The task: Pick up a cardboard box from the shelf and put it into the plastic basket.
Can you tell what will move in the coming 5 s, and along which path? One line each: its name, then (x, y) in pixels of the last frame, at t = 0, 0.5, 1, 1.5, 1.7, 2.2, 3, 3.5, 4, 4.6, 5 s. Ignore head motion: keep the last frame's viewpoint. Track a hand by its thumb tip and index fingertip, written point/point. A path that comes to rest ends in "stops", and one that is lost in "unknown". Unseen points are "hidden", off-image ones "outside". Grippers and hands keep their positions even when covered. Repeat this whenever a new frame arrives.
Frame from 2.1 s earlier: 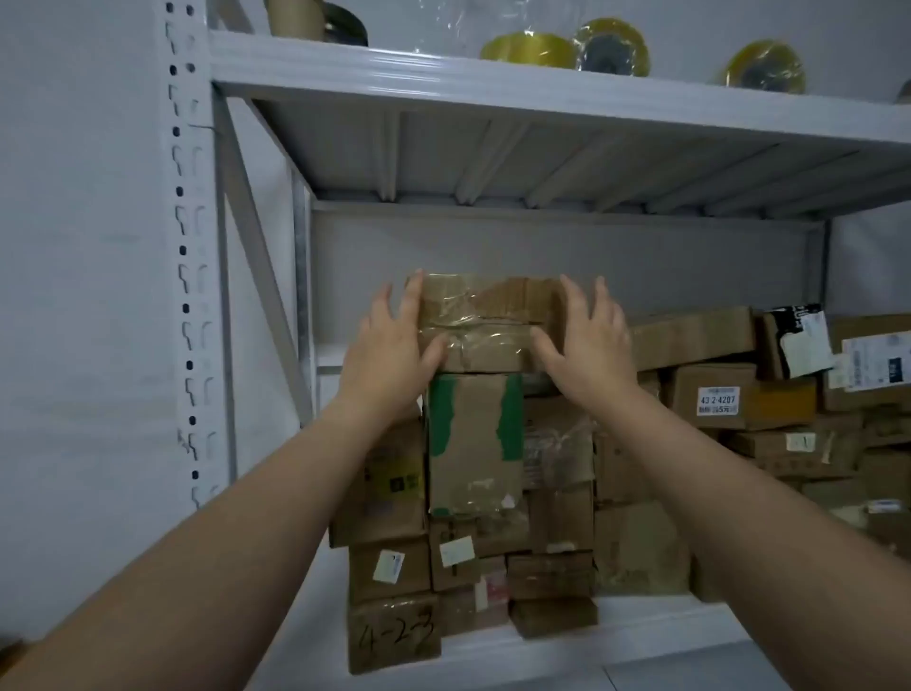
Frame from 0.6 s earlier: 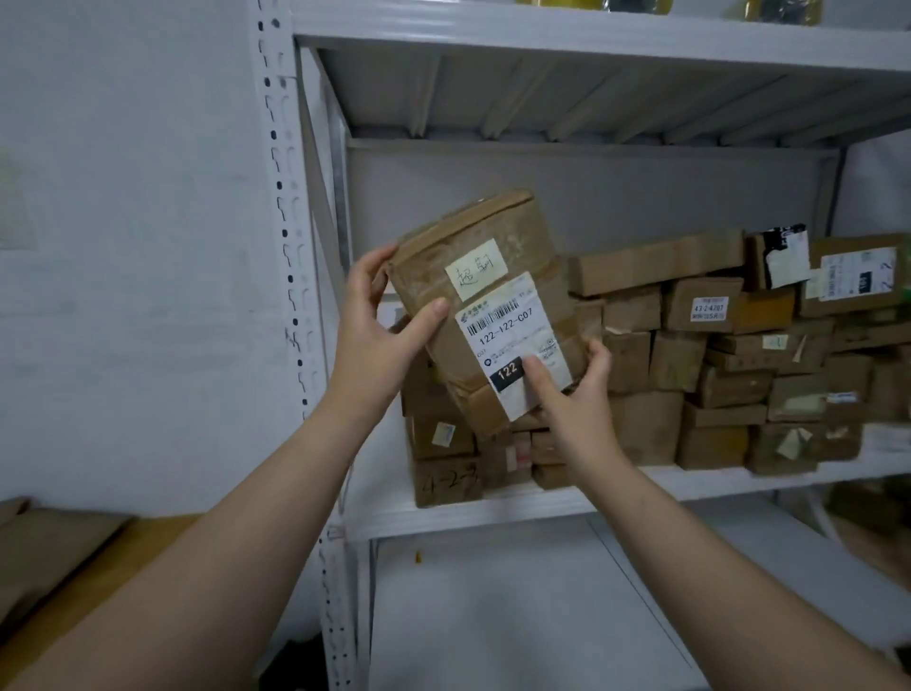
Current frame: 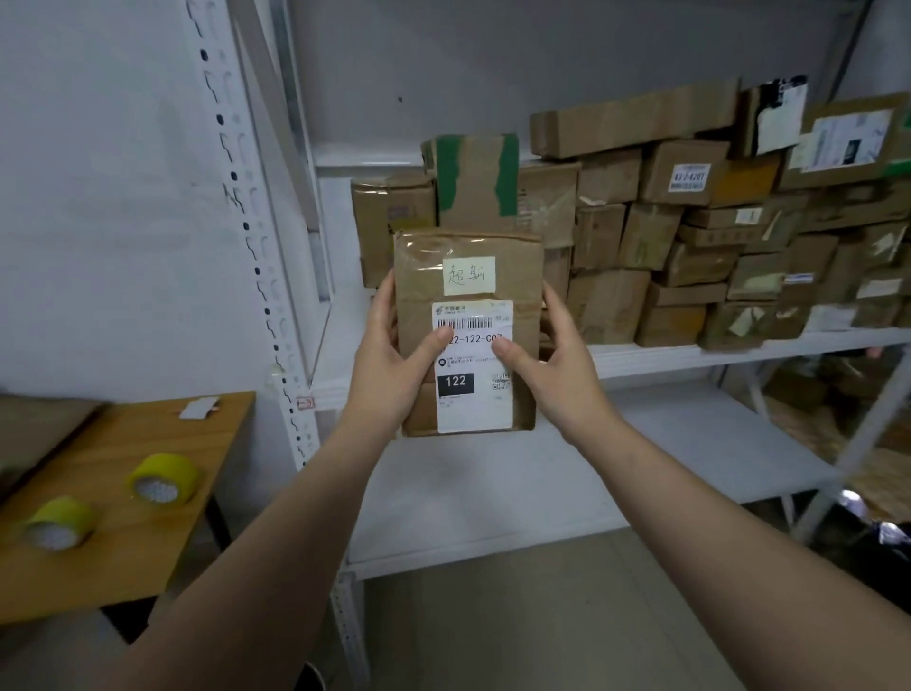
flat cardboard box labeled 122: (468, 333) (461, 345) (526, 395) (784, 471) outside outside outside outside outside outside outside
left hand: (449, 329)/(400, 267) (441, 343)/(396, 289) (507, 390)/(473, 359) (776, 460)/(737, 423) outside/(871, 459) outside outside outside outside outside outside
right hand: (495, 341)/(531, 278) (488, 353)/(524, 292) (549, 405)/(582, 369) (824, 500)/(852, 476) outside outside outside outside outside outside outside

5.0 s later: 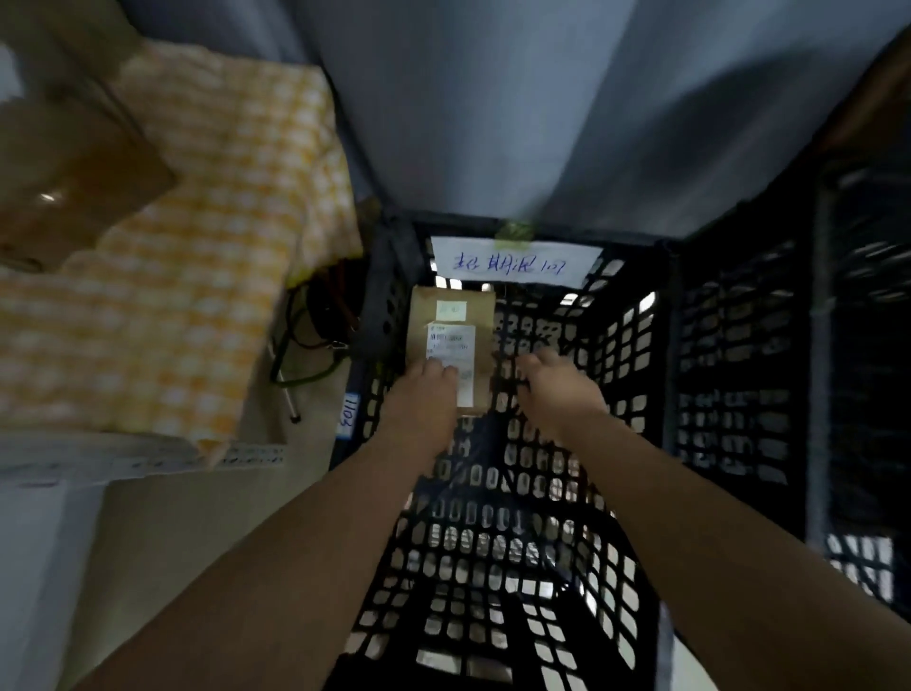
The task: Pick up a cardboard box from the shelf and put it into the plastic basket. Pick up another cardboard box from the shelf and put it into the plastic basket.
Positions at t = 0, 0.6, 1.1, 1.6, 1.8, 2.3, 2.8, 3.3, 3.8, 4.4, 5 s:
left hand: (445, 397)/(452, 363) outside unknown
right hand: (526, 382)/(520, 359) outside/(597, 625) unknown

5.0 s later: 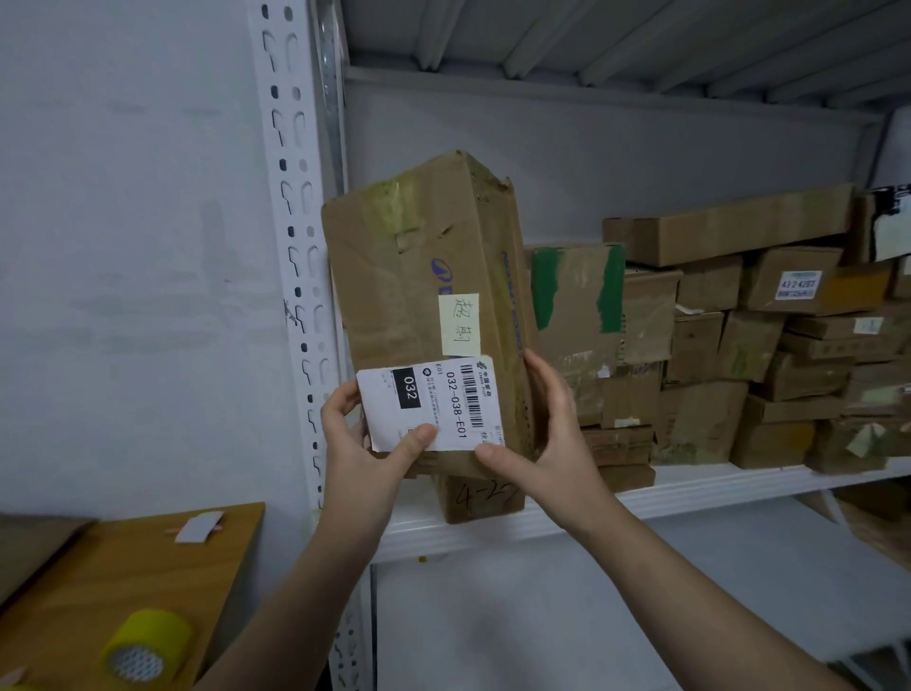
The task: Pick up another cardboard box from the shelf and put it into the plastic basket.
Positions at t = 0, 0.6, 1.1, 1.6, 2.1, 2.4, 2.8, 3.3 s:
long cardboard box with blue logo: (430, 316) (655, 511) (800, 645) (830, 662) (893, 631) outside outside outside
left hand: (430, 427)/(367, 377) (582, 500)/(455, 402) (693, 647)/(577, 601) (736, 677)/(637, 640) (801, 614)/(719, 568) outside/(850, 581) outside outside
right hand: (473, 447)/(521, 347) (855, 632)/(786, 490) outside outside outside outside outside outside

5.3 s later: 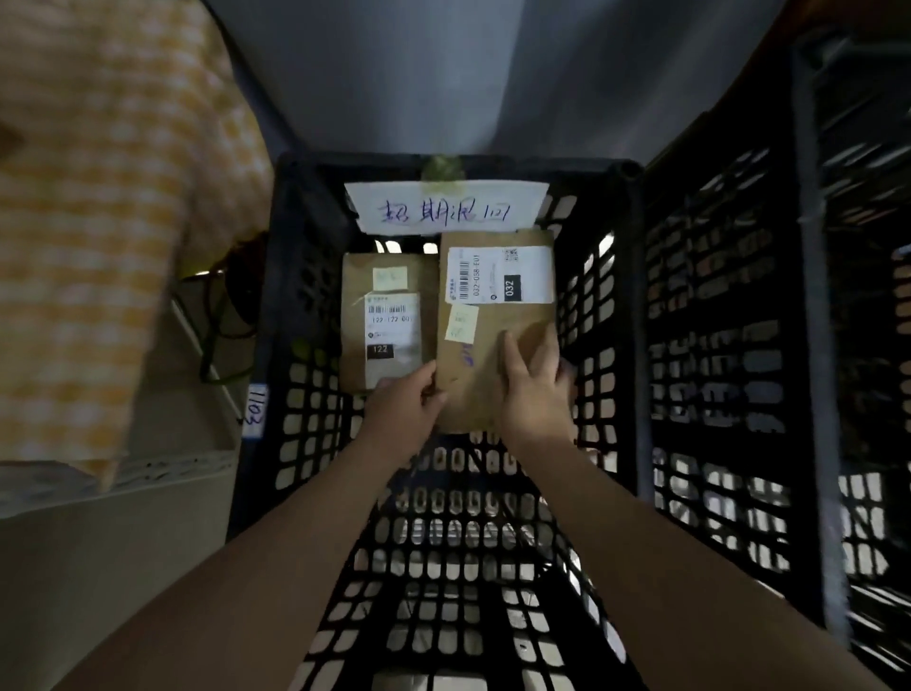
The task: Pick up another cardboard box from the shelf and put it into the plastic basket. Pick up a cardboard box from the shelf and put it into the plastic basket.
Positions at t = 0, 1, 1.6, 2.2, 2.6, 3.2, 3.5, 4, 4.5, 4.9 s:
left hand: (445, 390)/(437, 356) (397, 374)/(413, 333) outside/(303, 662) unknown
right hand: (492, 383)/(505, 327) (457, 360)/(474, 308) outside/(561, 475) unknown

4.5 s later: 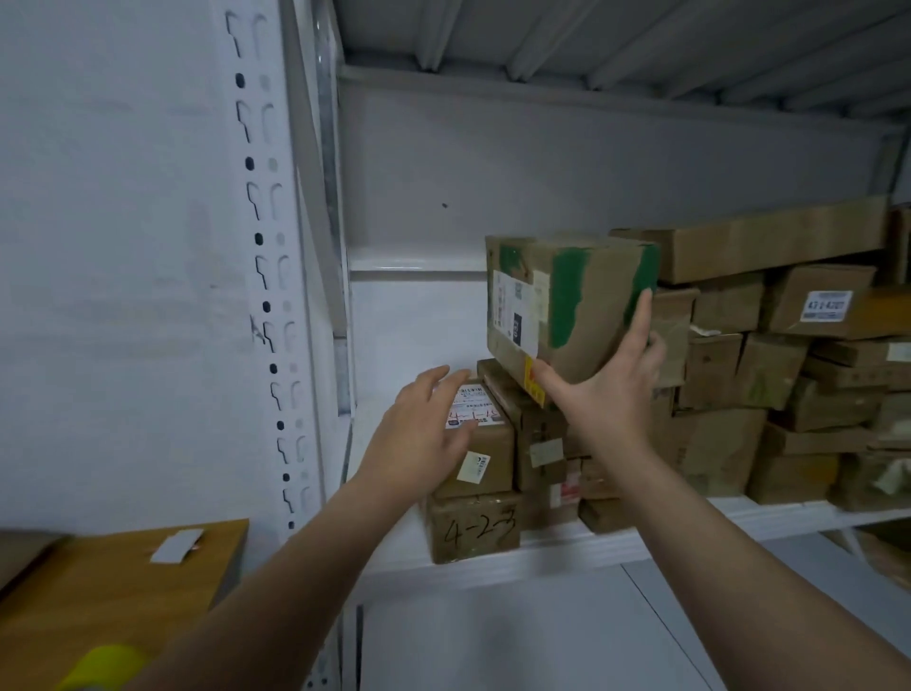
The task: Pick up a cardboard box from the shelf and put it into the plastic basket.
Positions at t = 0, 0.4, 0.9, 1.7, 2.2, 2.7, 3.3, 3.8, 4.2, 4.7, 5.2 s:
cardboard box with green tape: (569, 316) (547, 256) (549, 317) (535, 341) (697, 405) outside outside outside outside outside outside
left hand: (475, 412)/(465, 360) (505, 326)/(467, 309) (486, 336)/(466, 305) (497, 392)/(444, 329) (643, 479)/(570, 400) outside outside outside outside outside outside
right hand: (532, 359)/(649, 285) (552, 350)/(664, 292) (633, 335)/(658, 287) (612, 384)/(634, 333) (759, 502)/(819, 427) outside outside outside outside outside outside

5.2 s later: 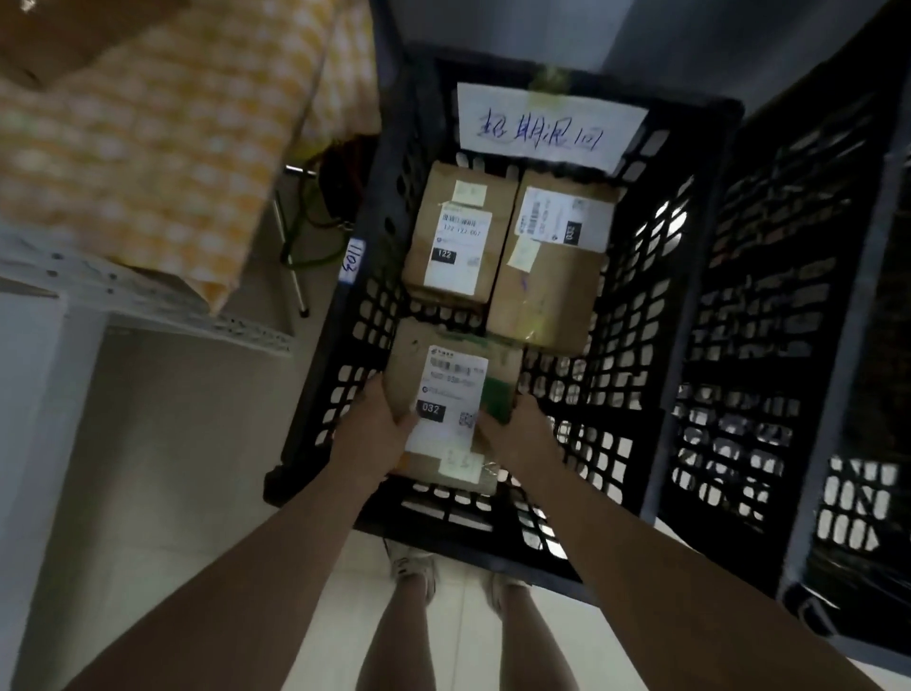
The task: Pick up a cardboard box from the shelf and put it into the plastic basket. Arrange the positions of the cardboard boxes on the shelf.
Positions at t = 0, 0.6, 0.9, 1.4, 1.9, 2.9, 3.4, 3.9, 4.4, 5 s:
cardboard box with green tape: (450, 405) (523, 422) (524, 419) (534, 408) (529, 408) (529, 408) hidden hidden hidden hidden
left hand: (417, 411)/(384, 372) (484, 403)/(479, 381) (485, 401)/(483, 386) (484, 446)/(479, 378) (462, 409)/(467, 367) unknown
right hand: (476, 416)/(507, 402) (550, 413)/(542, 365) (529, 422)/(527, 358) (528, 465)/(505, 394) (520, 438)/(515, 376) unknown

